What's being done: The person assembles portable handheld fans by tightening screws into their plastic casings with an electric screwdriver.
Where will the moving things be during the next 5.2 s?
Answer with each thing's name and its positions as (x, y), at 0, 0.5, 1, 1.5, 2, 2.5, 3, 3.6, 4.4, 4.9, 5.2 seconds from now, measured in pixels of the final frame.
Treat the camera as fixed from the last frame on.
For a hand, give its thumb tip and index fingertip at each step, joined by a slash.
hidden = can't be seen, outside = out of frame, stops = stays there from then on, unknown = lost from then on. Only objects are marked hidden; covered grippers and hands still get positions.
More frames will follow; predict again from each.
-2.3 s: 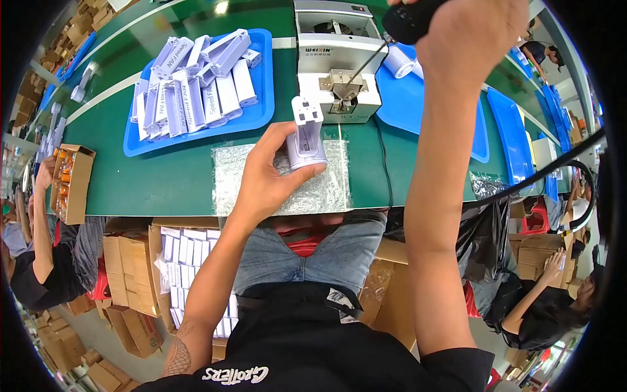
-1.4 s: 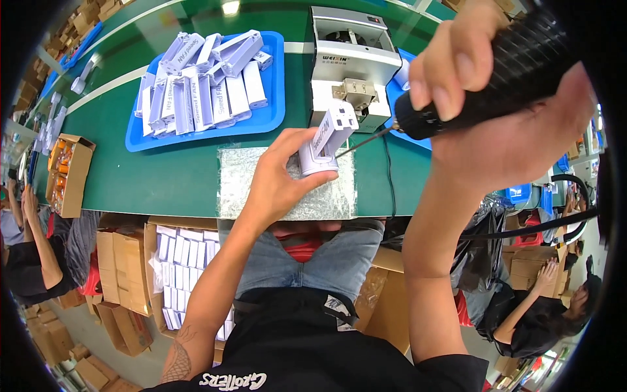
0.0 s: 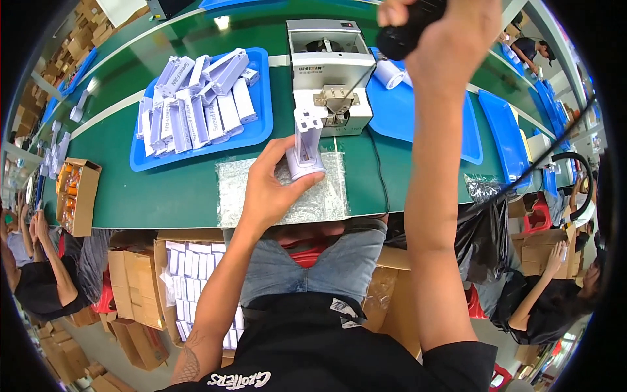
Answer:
black electric screwdriver: (409, 27) (365, 35) (423, 53) (372, 64) (346, 65) (377, 31) (435, 52) (358, 65) (520, 144) (426, 37) (426, 37)
white handheld fan: (307, 144) (308, 145) (307, 146) (302, 150) (302, 153) (306, 148) (305, 145) (306, 151) (199, 129) (130, 64) (147, 61)
left hand: (321, 178)/(304, 140) (320, 179)/(305, 144) (325, 177)/(306, 139) (322, 177)/(306, 141) (322, 178)/(303, 141) (321, 177)/(305, 145) (323, 177)/(305, 140) (324, 178)/(304, 140) (249, 164)/(226, 129) (154, 67)/(141, 66) (157, 80)/(181, 63)

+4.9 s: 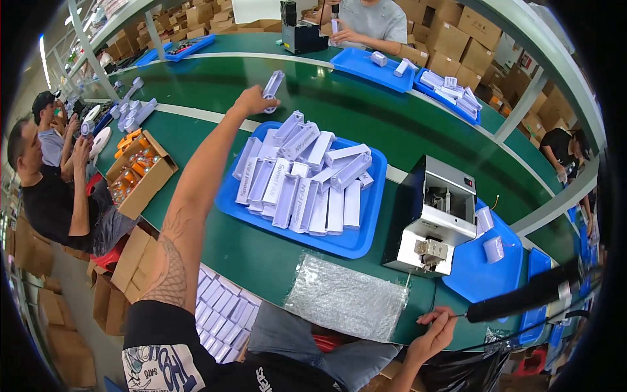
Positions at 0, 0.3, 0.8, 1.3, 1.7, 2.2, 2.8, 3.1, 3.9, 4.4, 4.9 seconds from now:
white handheld fan: (271, 91) (295, 112) stops
blue plastic tray: (485, 263) (485, 263) (485, 263) (495, 294) (503, 321) stops
white fan handle casing: hidden hidden (260, 103) (247, 246) (288, 268) (328, 276) (377, 283) (388, 287) (394, 274) (417, 311) (415, 319)
round white fan head: (494, 249) (494, 249) (494, 249) (494, 249) (494, 249) (537, 286) (389, 312) (395, 309) (384, 319) (383, 316) (388, 321)
left hand: (287, 105)/(275, 95) (289, 124)/(317, 123) (249, 114)/(254, 94) (249, 261)/(256, 236) (290, 282)/(297, 255) (334, 287)/(338, 268) (380, 290)/(389, 275) (392, 301)/(392, 285) (404, 287)/(400, 262) (394, 325)/(412, 290) (391, 337)/(406, 299)
right hand: (448, 316)/(439, 313) (442, 319)/(438, 314) (487, 333)/(496, 310) (484, 336)/(488, 327) (489, 362)/(497, 346) (523, 298)/(540, 288) (379, 325)/(405, 300) (397, 304)/(403, 290) (408, 301)/(415, 296) (401, 314)/(419, 294) (392, 320)/(413, 308)

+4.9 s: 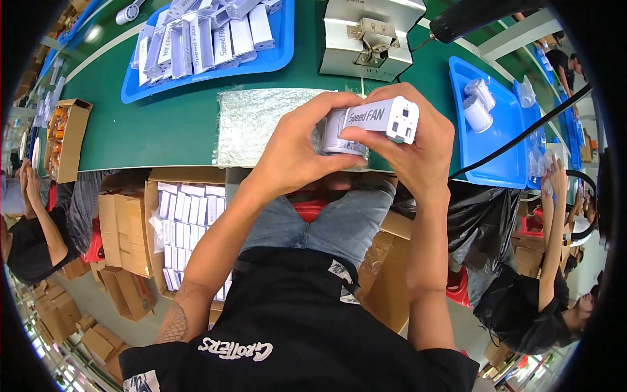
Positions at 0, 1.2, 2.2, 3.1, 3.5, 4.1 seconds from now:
black electric screwdriver: (470, 15) (500, 15) (488, 9) stops
white fan handle casing: (377, 120) (320, 90) (167, 63) stops
white fan handle casing: hidden hidden hidden (308, 8) (290, 25) (286, 43)
round white fan head: (340, 134) (319, 122) (177, 106) stops
round white fan head: (477, 115) hidden (511, 121) (320, 120) (327, 118) (344, 127)
left hand: (360, 162)/(357, 103) (337, 132)/(313, 92) (253, 48)/(273, 36) (281, 26)/(310, 28) (282, 35)/(307, 36) (276, 57)/(268, 29)
right hand: (347, 134)/(368, 106) (523, 8)/outside (528, 137)/(524, 122) (322, 80)/(320, 85) (331, 82)/(328, 86) (345, 90)/(341, 92)

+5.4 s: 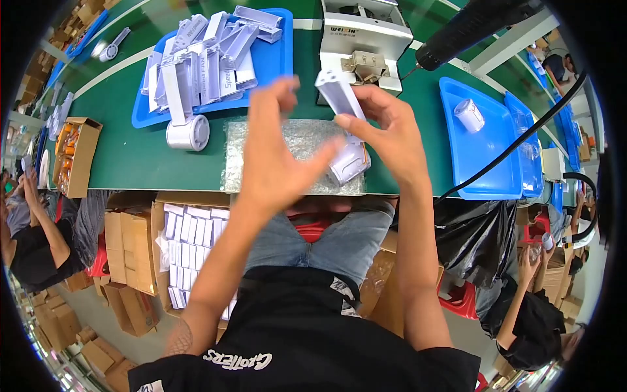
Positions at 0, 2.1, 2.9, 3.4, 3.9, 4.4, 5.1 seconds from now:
white fan handle casing: (340, 100) (366, 145) (210, 92) (137, 105) stops
white fan handle casing: hidden hidden hidden (233, 70) (271, 112) (295, 132) (275, 106)
round white fan head: (348, 162) (336, 152) (241, 150) (153, 144) (145, 145) stops
round white fan head: (469, 116) (469, 116) (469, 116) (469, 116) (469, 116) (469, 116) (359, 167)
left hand: (329, 141)/(308, 90) (348, 172)/(348, 124) (254, 158)/(203, 121) (163, 131)/(133, 125) (217, 183)/(212, 154) (305, 160)/(308, 136) (291, 130)/(288, 112)
right hand: (335, 122)/(337, 99) (361, 154)/(362, 124) (421, 232)/(414, 198) (236, 81)/(246, 59) (287, 168)/(271, 151) (500, 145)/(516, 120) (363, 185)/(346, 167)

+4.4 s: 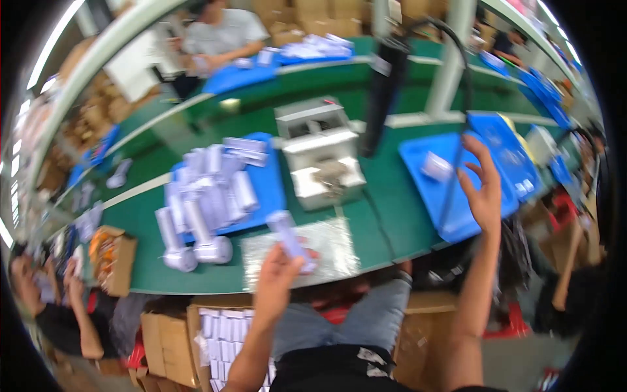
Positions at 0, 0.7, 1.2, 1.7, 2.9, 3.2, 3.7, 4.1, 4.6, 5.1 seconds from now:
black electric screwdriver: (384, 93) (384, 93) (384, 93) (384, 93) (384, 93) (384, 93) (384, 93) (384, 93) (381, 117) (348, 131)
white fan handle casing: (290, 240) (272, 224) (273, 226) (271, 214) (292, 222) (316, 212) (340, 220) (338, 219) (316, 208) (316, 210)
round white fan head: (437, 167) (339, 255) (319, 259) (306, 260) (324, 237) (321, 243) (319, 237) stops
left hand: (301, 259)/(302, 240) (286, 240)/(283, 226) (284, 239)/(283, 221) (285, 226)/(288, 209) (310, 239)/(304, 221) (322, 242)/(317, 219) (336, 254)/(324, 215) (335, 252)/(324, 215) (333, 247)/(315, 217) (332, 245)/(316, 217)
right hand: (460, 180)/(464, 150) (344, 267)/(329, 258) (320, 246)/(316, 236) (306, 242)/(304, 241) (327, 259)/(329, 212) (319, 242)/(318, 203) (331, 235)/(333, 208) (333, 235)/(332, 207) (385, 80)/(370, 83) (376, 39)/(344, 49)

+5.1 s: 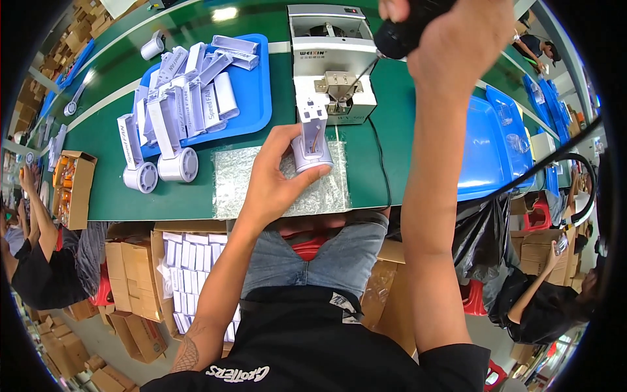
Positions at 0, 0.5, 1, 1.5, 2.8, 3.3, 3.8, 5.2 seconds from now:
black electric screwdriver: (407, 27) (379, 26) (416, 58) (397, 55) (396, 53) (376, 59) (422, 14) (378, 57)
white fan handle casing: (312, 125) (313, 128) (323, 125) (330, 126) (321, 124) stops

